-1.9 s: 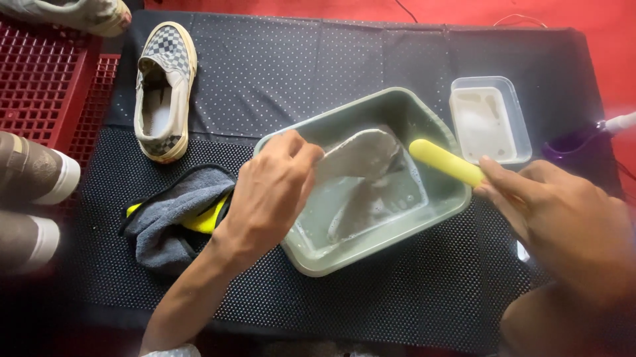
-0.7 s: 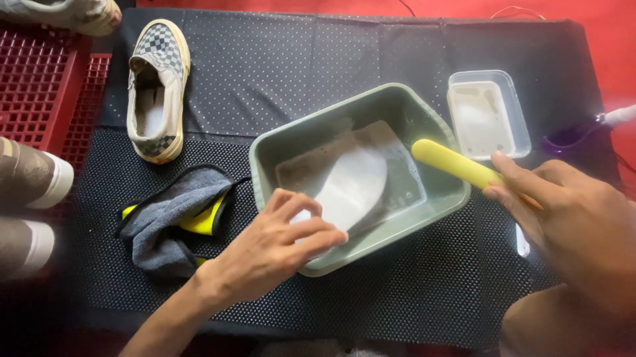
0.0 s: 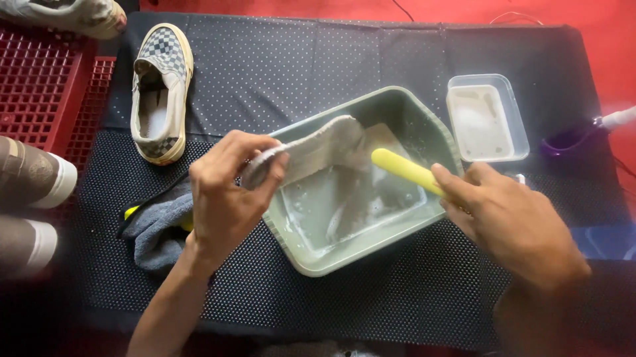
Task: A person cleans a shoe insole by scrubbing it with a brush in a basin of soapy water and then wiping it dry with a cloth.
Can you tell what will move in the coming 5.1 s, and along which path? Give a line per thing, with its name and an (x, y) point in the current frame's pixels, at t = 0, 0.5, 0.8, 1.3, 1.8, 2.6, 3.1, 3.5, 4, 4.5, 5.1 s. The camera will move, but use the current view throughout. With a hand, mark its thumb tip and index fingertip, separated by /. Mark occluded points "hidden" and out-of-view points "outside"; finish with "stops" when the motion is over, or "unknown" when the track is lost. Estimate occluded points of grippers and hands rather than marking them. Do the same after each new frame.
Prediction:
white shoe insole: (303, 154) (292, 156) (294, 146) (310, 135) (311, 129) (307, 111) (309, 103) (294, 115) (286, 108) (274, 102) (297, 79)
yellow scrub brush: (417, 175) (413, 170) (423, 165) (390, 163) (335, 168) (370, 192) (389, 180) (383, 172) (379, 176) (375, 178) (369, 126)
green plastic basin: (360, 180) (360, 180) (360, 180) (360, 180) (360, 180) (360, 180) (360, 180) (360, 180) (360, 180) (361, 173) (364, 106)
left hand: (286, 157)/(275, 148) (257, 156)/(243, 126) (260, 140)/(253, 117) (312, 77)/(318, 74) (306, 81)/(314, 74) (273, 62)/(280, 45) (290, 65)/(298, 47) (285, 86)/(291, 73) (258, 96)/(254, 87) (234, 101)/(228, 96) (269, 85)/(258, 77)
right hand: (440, 212)/(435, 177) (429, 202)/(431, 170) (442, 200)/(441, 165) (419, 193)/(414, 164) (373, 196)/(339, 158) (408, 200)/(379, 183) (428, 201)/(401, 183) (401, 208)/(383, 175) (419, 236)/(397, 197) (409, 215)/(404, 209) (390, 157)/(385, 160)

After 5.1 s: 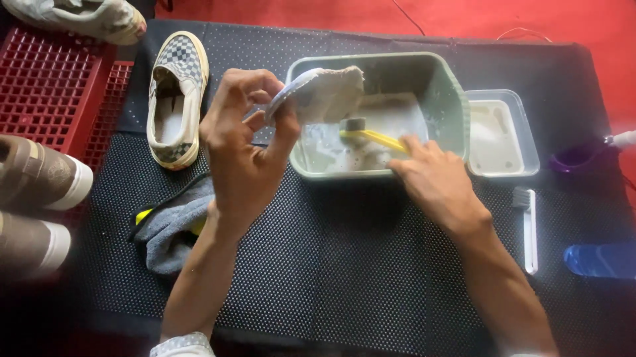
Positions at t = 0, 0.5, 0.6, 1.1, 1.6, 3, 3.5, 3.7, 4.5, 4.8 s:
white shoe insole: (318, 96) (323, 63) (326, 69) (317, 88) (315, 75) (337, 85) (351, 95) (354, 93) (346, 99) (356, 102)
left hand: (291, 101)/(281, 94) (274, 54)/(259, 42) (274, 57)/(263, 43) (275, 69)/(270, 51) (282, 74)/(280, 58) (270, 56)/(258, 49) (289, 76)/(290, 64) (311, 89)/(316, 78) (285, 74)/(284, 68) (292, 84)/(297, 72)
right hand: (400, 170)/(394, 172) (400, 191)/(392, 161) (403, 192)/(395, 160) (401, 188)/(412, 144) (411, 153)/(412, 133) (392, 128)/(398, 120) (390, 140)/(388, 91) (353, 119)/(353, 78) (400, 122)/(401, 118) (412, 128)/(413, 119)

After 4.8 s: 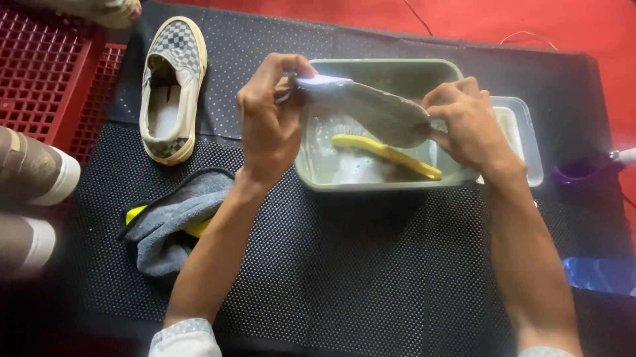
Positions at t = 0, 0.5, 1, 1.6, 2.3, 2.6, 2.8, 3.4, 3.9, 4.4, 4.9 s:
white shoe insole: (366, 105) (360, 101) (358, 100) (361, 95) (365, 96) (375, 98) (375, 101) (364, 96) (361, 91) (373, 79) (378, 103)
left hand: (301, 85)/(308, 72) (327, 91)/(332, 85) (292, 77)/(300, 68) (297, 69)/(297, 66) (291, 82)/(307, 73) (287, 82)/(309, 78) (305, 82)/(318, 85) (299, 76)/(310, 81) (275, 66)/(287, 64) (274, 74)/(283, 73) (296, 129)/(302, 112)
right hand: (420, 134)/(420, 124) (348, 115)/(376, 118) (393, 131)/(396, 117) (403, 125)/(404, 124) (455, 119)/(435, 120) (413, 134)/(423, 106) (402, 144)/(402, 94) (372, 117)/(385, 117) (400, 123)/(407, 120) (424, 99)/(429, 93) (437, 121)/(448, 116)

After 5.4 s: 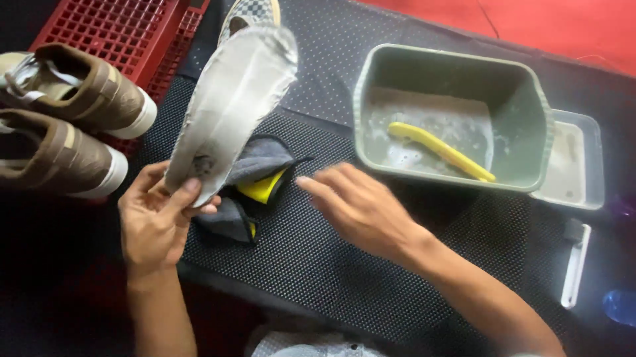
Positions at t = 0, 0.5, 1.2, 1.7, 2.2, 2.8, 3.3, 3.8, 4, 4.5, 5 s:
white shoe insole: (227, 109) (220, 142) (394, 239) (395, 251) (395, 251) (392, 246) (405, 230) (435, 229) (430, 229) (405, 234) (414, 224)
gray and yellow cloth: (248, 185) (279, 210) (393, 256) (404, 263) (356, 246) (356, 253) (490, 300) (405, 235) (434, 253) (503, 272) (398, 265)
left hand: (197, 184)/(182, 168) (189, 222)/(168, 205) (322, 273)/(328, 255) (324, 306)/(337, 256) (266, 225)/(266, 219) (358, 279)/(345, 228) (359, 250)/(359, 224) (341, 255)/(357, 254) (359, 246)/(370, 236) (354, 261)/(354, 226) (351, 282)/(337, 245)
right hand: (314, 200)/(301, 181) (353, 263)/(345, 244) (455, 288)/(464, 260) (483, 288)/(486, 277) (390, 310)/(400, 268) (440, 309)/(447, 306) outside (357, 295)/(354, 247) (374, 273)/(376, 237) (507, 254)/(517, 236) (364, 280)/(343, 253)

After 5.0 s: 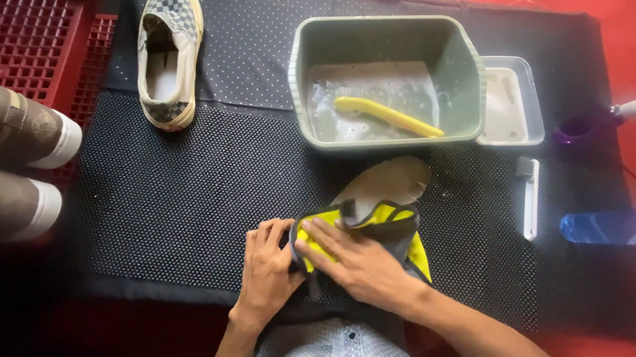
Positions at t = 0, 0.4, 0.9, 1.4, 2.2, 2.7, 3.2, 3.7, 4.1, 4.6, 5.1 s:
white shoe insole: (373, 193) (362, 206) (383, 246) (411, 221) (380, 247) (378, 246) (356, 216) (377, 193) (393, 176) (363, 211) (399, 183)
gray and yellow cloth: (363, 236) (492, 208) (539, 213) (383, 245) (451, 208) (429, 204) (394, 213) (351, 223) (351, 224) (455, 189) (355, 223)
left hand: (323, 263)/(302, 231) (325, 255)/(309, 232) (339, 286)/(326, 263) (309, 261)/(312, 247) (326, 277)/(313, 233) (324, 273)/(315, 243) (307, 240)/(295, 221) (297, 259)/(288, 246) (300, 257)/(290, 243) (309, 256)/(296, 244) (291, 249)/(294, 240)
right hand: (333, 259)/(306, 237) (482, 209)/(463, 152) (586, 199)/(604, 200) (338, 290)/(307, 261) (452, 243)/(437, 218) (441, 237)/(413, 214) unknown

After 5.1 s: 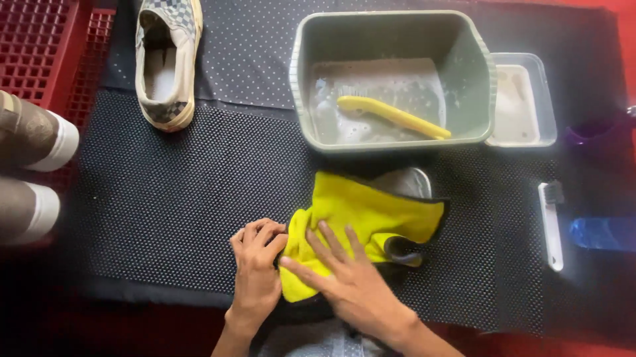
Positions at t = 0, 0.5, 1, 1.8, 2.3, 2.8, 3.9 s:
white shoe insole: (402, 185) (364, 213) (333, 211) (330, 212) (332, 210) (330, 216) (354, 229)
gray and yellow cloth: (356, 228) (503, 200) (494, 202) stops
left hand: (291, 251)/(293, 242) (306, 251)/(299, 231) (291, 233)/(290, 222) (308, 239)/(306, 234) (307, 238)/(307, 237) (285, 246)/(275, 228) (347, 350)/(365, 311)
right hand: (335, 281)/(291, 259) (479, 214)/(471, 177) (405, 207)/(401, 198) (401, 197)/(417, 196) (330, 280)/(319, 227) (425, 217)/(444, 184) (350, 294)/(380, 259)

